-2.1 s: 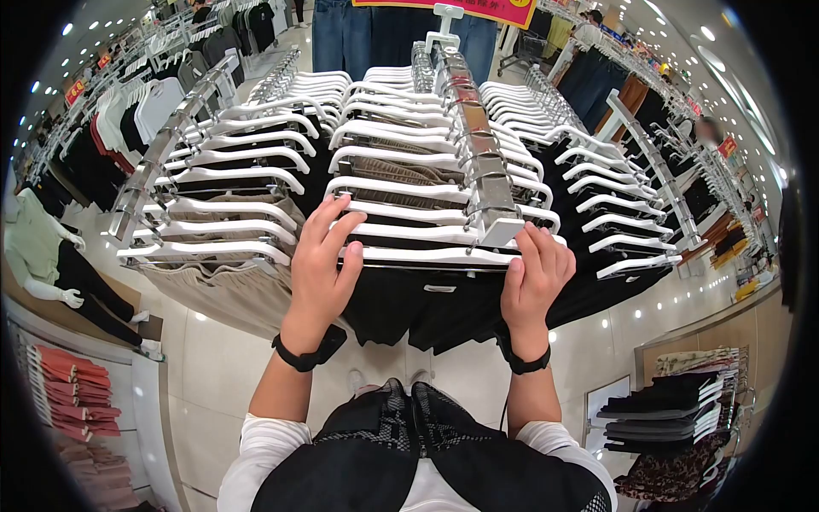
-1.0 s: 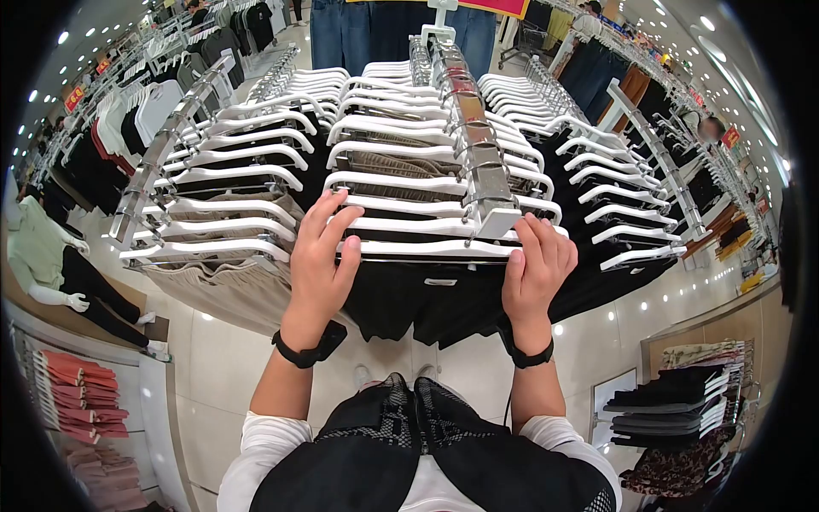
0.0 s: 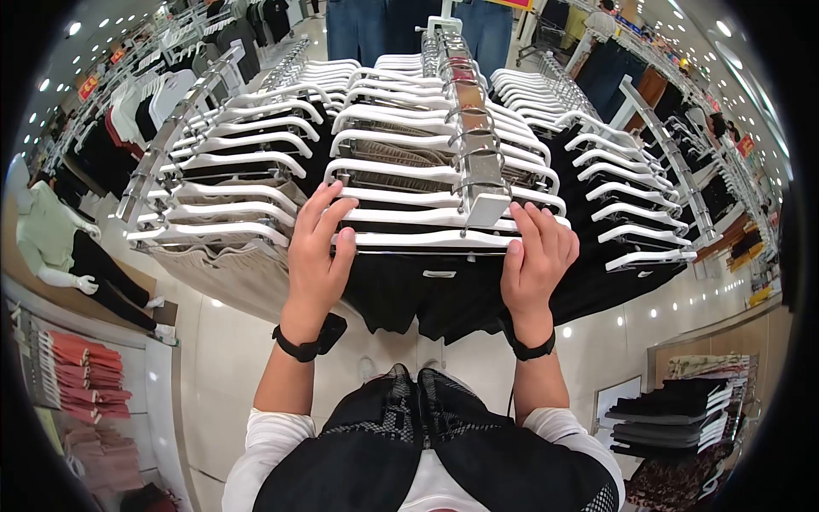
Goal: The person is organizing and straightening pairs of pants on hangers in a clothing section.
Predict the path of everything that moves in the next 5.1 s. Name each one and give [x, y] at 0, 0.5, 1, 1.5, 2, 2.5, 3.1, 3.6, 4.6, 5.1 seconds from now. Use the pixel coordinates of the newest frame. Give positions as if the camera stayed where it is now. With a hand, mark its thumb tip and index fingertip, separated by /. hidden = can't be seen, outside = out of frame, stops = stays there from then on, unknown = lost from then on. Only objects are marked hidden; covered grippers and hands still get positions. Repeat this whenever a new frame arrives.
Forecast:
black pants on white clip hanger: [429, 278] [445, 289] [457, 285] [449, 285] [414, 278] [394, 263] [392, 265] [393, 269] [426, 267] [460, 281]
black pants on white clip hanger: [429, 219] [436, 223] [446, 220] [436, 220] [416, 223] [407, 208] [413, 212] [416, 214] [438, 210] [472, 219]
black pants on white clip hanger: [429, 201] [429, 201] [429, 201] [429, 201] [429, 201] [429, 201] [429, 201] [429, 201] [429, 201] [467, 202]
left hand: [345, 230]/[351, 203] [343, 239]/[343, 205] [340, 235]/[341, 202] [341, 235]/[340, 203] [336, 246]/[323, 196] [355, 222]/[360, 181] [360, 221]/[362, 188] [358, 221]/[363, 192] [366, 199]/[374, 176] [387, 179]/[391, 146]
right hand: [512, 239]/[516, 207] [510, 237]/[513, 205] [508, 236]/[511, 205] [506, 238]/[508, 206] [504, 240]/[516, 212] [498, 234]/[501, 202] [497, 236]/[505, 205] [493, 239]/[503, 209] [519, 233]/[529, 208] [518, 211]/[524, 177]

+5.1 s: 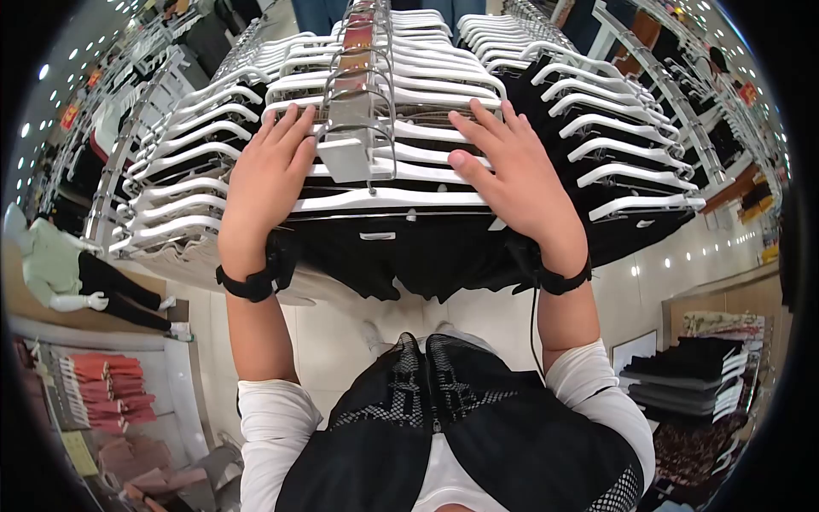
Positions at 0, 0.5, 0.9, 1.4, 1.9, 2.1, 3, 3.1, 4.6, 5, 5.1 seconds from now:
black pants on white clip hanger: [397, 246] [406, 249] [409, 254] [409, 255] [406, 251] [402, 247] [366, 223] [369, 219] [370, 208] [364, 219] [364, 218]
black pants on white clip hanger: [403, 174] [396, 173] [396, 184] [398, 179] [395, 173] [395, 172] [355, 165] [359, 164] [367, 153] [365, 167] [364, 163]
black pants on white clip hanger: [403, 155] [395, 155] [394, 161] [396, 161] [398, 157] [398, 157] [339, 144] [341, 141] [342, 116] [330, 129] [330, 125]
left hand: [306, 146]/[309, 111] [287, 155]/[294, 136] [308, 187]/[305, 184] [306, 176]/[304, 163] [317, 166]/[307, 145] [313, 162]/[302, 137] [351, 208]/[319, 117] [351, 203]/[322, 113] [344, 181]/[342, 127] [331, 195]/[336, 148] [329, 192]/[339, 149]
right hand: [453, 156]/[463, 117] [464, 171]/[448, 133] [467, 200]/[449, 161] [462, 193]/[452, 152] [467, 190]/[453, 138] [467, 192]/[452, 141] [439, 190]/[445, 123] [441, 183]/[446, 120] [433, 192]/[425, 128] [446, 201]/[438, 164] [446, 196]/[439, 164]

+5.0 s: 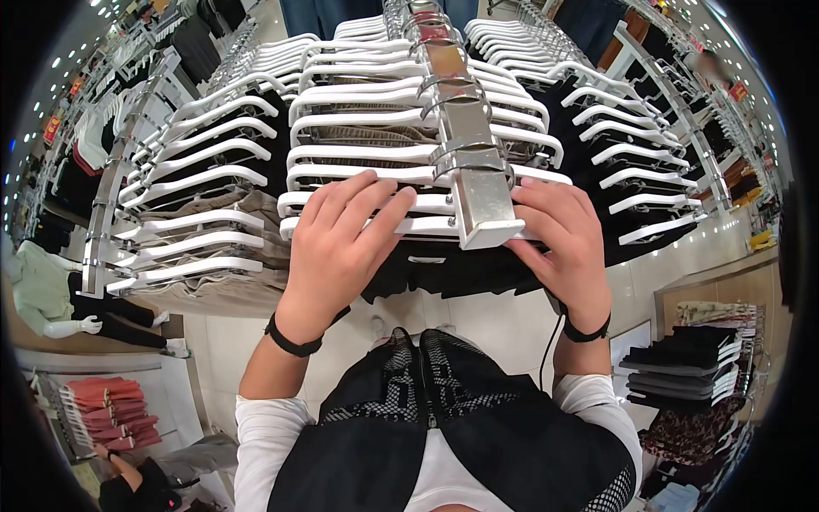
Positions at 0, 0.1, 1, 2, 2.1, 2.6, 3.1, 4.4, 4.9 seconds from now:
black pants on white clip hanger: [435, 262] [436, 262] [436, 264] [438, 259] [438, 262] [437, 263] [435, 255] [453, 266] [454, 267]
black pants on white clip hanger: [433, 206] [432, 202] [432, 204] [434, 187] [435, 190] [432, 194] [430, 192] [485, 204] [488, 205]
black pants on white clip hanger: [425, 177] [427, 172] [427, 172] [427, 172] [427, 172] [427, 173] [425, 168] [498, 183] [500, 185]
left hand: [389, 233]/[404, 186] [387, 231]/[407, 187] [389, 233]/[405, 212] [383, 223]/[410, 179] [384, 228]/[410, 180] [381, 228]/[396, 160] [387, 202]/[392, 142] [370, 205]/[396, 153] [369, 206]/[398, 156]
right hand: [511, 240]/[512, 207] [513, 236]/[514, 208] [517, 237]/[516, 219] [516, 224]/[512, 208] [513, 229]/[510, 202] [498, 236]/[505, 170] [483, 229]/[503, 152] [521, 237]/[538, 159] [523, 236]/[536, 161]

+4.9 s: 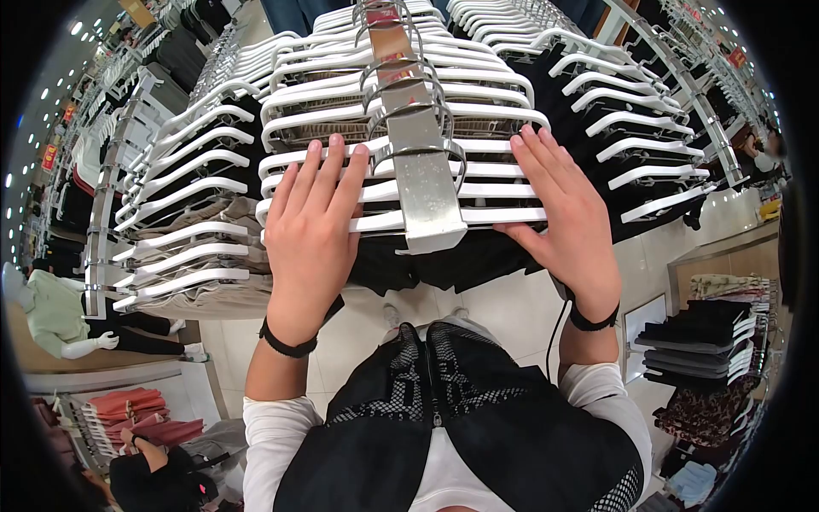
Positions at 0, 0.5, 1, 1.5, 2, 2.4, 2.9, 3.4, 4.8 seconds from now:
black pants on white clip hanger: [433, 261] [432, 262] [419, 263] [425, 274] [434, 283] [415, 276] [392, 264] [398, 263] [434, 276]
black pants on white clip hanger: [466, 192] [466, 192] [401, 189] stops
black pants on white clip hanger: [468, 170] [470, 170] [389, 172] [385, 180] [388, 183] [376, 184] [344, 182] [344, 182] [389, 174]
left hand: [342, 204]/[362, 149] [342, 203]/[358, 146] [343, 204]/[348, 146] [339, 209]/[348, 152] [347, 213]/[359, 161] [345, 216]/[359, 165] [307, 253]/[314, 219] [322, 258]/[321, 221] [326, 222]/[324, 177]
right hand: [511, 221]/[516, 139] [512, 214]/[515, 138] [521, 201]/[514, 137] [523, 201]/[509, 139] [510, 203]/[503, 145] [518, 197]/[499, 139] [527, 193]/[537, 150] [525, 199]/[533, 173] [524, 192]/[513, 145]

